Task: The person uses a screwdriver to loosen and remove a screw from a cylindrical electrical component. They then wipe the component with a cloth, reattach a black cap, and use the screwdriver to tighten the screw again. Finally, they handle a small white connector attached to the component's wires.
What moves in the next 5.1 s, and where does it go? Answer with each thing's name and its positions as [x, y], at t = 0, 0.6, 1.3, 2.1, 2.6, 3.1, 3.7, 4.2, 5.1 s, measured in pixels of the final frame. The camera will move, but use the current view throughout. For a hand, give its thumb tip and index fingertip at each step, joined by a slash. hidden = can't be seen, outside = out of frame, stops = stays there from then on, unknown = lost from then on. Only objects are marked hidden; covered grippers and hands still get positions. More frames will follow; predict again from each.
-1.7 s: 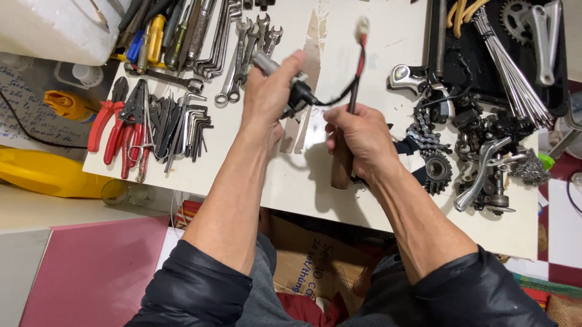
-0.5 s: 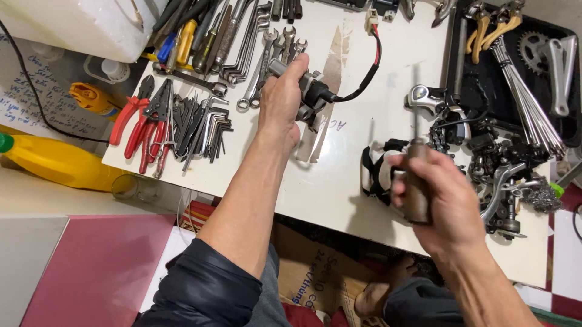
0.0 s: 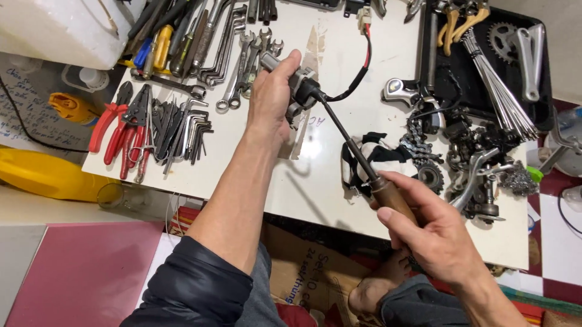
wooden-handled screwdriver: [382, 189] [381, 182] [390, 184] [389, 188] [390, 173] [394, 167] [389, 168] [395, 167] [394, 168]
silver metal ignition lock cylinder: [284, 72] [297, 73] [306, 71] [308, 65] stops
black switch cap with wires and white connector: [306, 90] [318, 97] [322, 99] [326, 95] [321, 95] [323, 97] [329, 88] [329, 85] [328, 84]
left hand: [295, 57]/[299, 71] [313, 63]/[308, 75] [321, 64]/[321, 66] [321, 61]/[324, 57] [331, 73]/[316, 70] [330, 84]/[307, 74] [335, 90]/[311, 69] stops
right hand: [383, 219]/[380, 173] [383, 213]/[378, 173] [411, 202]/[383, 187] [398, 213]/[384, 176] [398, 205]/[393, 170] [405, 198]/[412, 155] [420, 171]/[390, 187] [418, 179]/[401, 183] [410, 188]/[404, 171]

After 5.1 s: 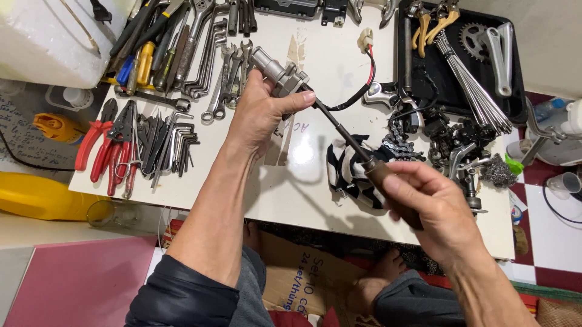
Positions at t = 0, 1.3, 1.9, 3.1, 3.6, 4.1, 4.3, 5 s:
wooden-handled screwdriver: [374, 168] [371, 172] [377, 169] [379, 163] [382, 156] [378, 155] [381, 152] [379, 157]
right hand: [390, 186]/[384, 171] [398, 176]/[373, 186] [392, 189]/[386, 173] [403, 178]/[398, 169] [416, 172]/[414, 163] [420, 158]/[401, 164] [417, 171]/[417, 157] [421, 164]/[407, 164]

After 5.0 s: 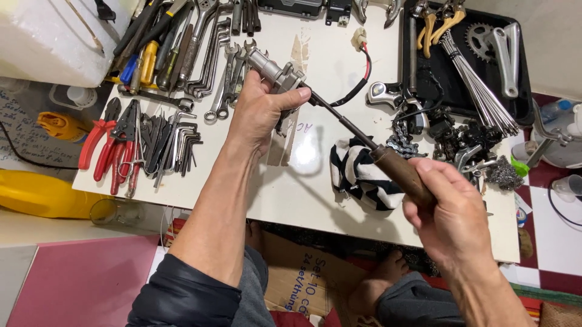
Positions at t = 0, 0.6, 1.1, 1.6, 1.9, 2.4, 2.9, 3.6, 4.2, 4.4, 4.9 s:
black switch cap with wires and white connector: [307, 96] [306, 95] [307, 95] [307, 95] [307, 94] [306, 92] [299, 93] [297, 95] stops
left hand: [303, 93]/[283, 78] [301, 92]/[282, 77] [301, 91]/[283, 77] [300, 93]/[282, 78] [301, 91]/[283, 77] [299, 90]/[282, 77] [294, 84]/[284, 72] [291, 79]/[286, 77] [289, 80]/[285, 81] [289, 81]/[286, 80] [285, 78]/[284, 80]
right hand: [426, 163]/[411, 163] [421, 164]/[407, 163] [425, 170]/[424, 157] [431, 159]/[416, 158] [426, 164]/[415, 160] [418, 172]/[414, 164] [419, 177]/[421, 157] [436, 162]/[421, 159] [424, 165]/[401, 159] [417, 176]/[412, 161] [413, 177]/[416, 160]

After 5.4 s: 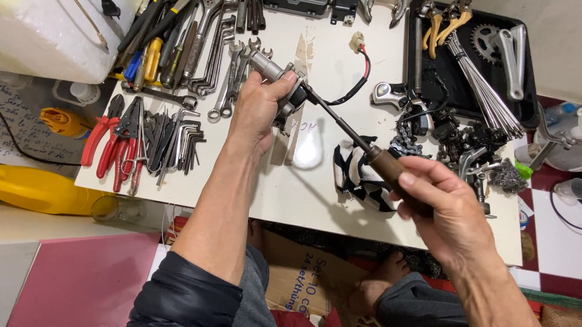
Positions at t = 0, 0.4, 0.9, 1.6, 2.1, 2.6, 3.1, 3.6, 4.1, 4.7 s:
wooden-handled screwdriver: [376, 156] [370, 164] [375, 168] [358, 185] [339, 163] [322, 161] [323, 171] stops
silver metal ignition lock cylinder: [276, 74] [277, 75] [281, 79] [238, 84] [263, 85] [273, 87] [279, 92] [296, 101] [283, 98] [269, 104]
black switch cap with wires and white connector: [298, 94] [298, 96] [302, 99] [266, 87] [292, 91] [300, 100] [303, 106] [319, 119] [324, 124] [319, 130]
small silver screw: hidden hidden hidden hidden hidden hidden hidden hidden [312, 115] [299, 122]
left hand: [290, 77]/[288, 79] [291, 79]/[288, 80] [294, 81]/[292, 82] [247, 72]/[244, 77] [285, 70]/[272, 83] [292, 72]/[280, 87] [295, 81]/[286, 93] [307, 93]/[302, 103] [292, 85]/[287, 99] [284, 99]/[275, 106]
right hand: [404, 183]/[399, 164] [390, 189]/[381, 168] [384, 201]/[389, 166] [379, 209]/[366, 180] [334, 177]/[340, 155] [319, 184]/[327, 164] [310, 158]/[324, 147] [331, 121]/[333, 119] [335, 123]/[339, 122] [330, 128]/[332, 126]

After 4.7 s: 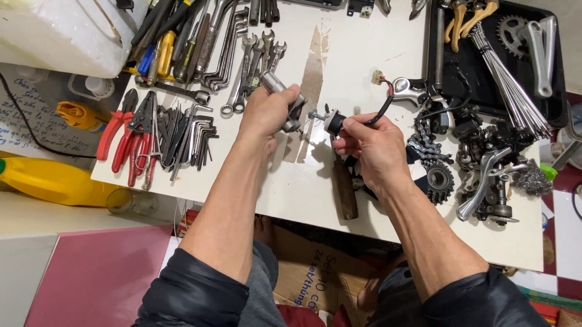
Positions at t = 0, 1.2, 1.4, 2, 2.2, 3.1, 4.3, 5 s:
silver metal ignition lock cylinder: [286, 96] [293, 154] stops
black switch cap with wires and white connector: [336, 124] [332, 128] [332, 128] [337, 130] [336, 132] [333, 132] [332, 141] [341, 139]
small silver screw: [316, 115] [318, 122] [317, 121] [310, 120] [312, 122] [329, 113] stops
left hand: [301, 90]/[290, 98] [310, 119]/[311, 119] [308, 121]/[311, 121] [292, 114]/[294, 116] [301, 118]/[299, 120] [318, 126]/[321, 123] [325, 129]/[328, 126] [329, 133]/[332, 132]
right hand: [348, 121]/[350, 120] [341, 127]/[344, 124] [344, 126]/[346, 124] [347, 127]/[351, 125] [343, 129]/[348, 127] [341, 131]/[343, 128] [341, 134]/[340, 137] [344, 115]/[341, 123]

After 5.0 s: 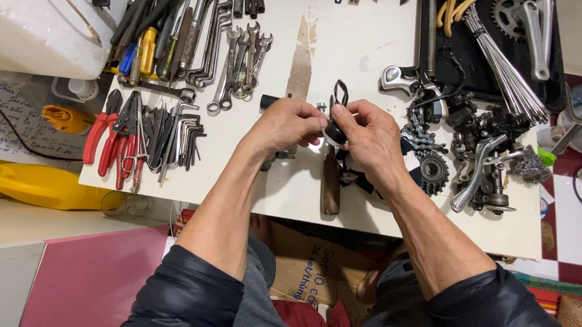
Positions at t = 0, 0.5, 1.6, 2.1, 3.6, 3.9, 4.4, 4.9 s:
black switch cap with wires and white connector: [335, 133] [337, 135] [347, 105] [347, 104] [349, 106] [360, 104] [363, 105] [353, 112]
small silver screw: hidden hidden hidden hidden [331, 117] [322, 120] [315, 117] [321, 125]
left hand: [322, 127]/[326, 125] [324, 129]/[329, 132] [329, 117]/[330, 113] [329, 114]/[331, 111] [332, 109]/[333, 118] [316, 108]/[318, 116] [309, 112]/[310, 118] [324, 73]/[325, 87]
right hand: [336, 108]/[334, 116] [333, 108]/[331, 111] [339, 112]/[346, 93] [334, 113]/[354, 90] [338, 116]/[355, 93] [348, 109]/[365, 92] [361, 102]/[370, 97] [363, 104]/[362, 100]

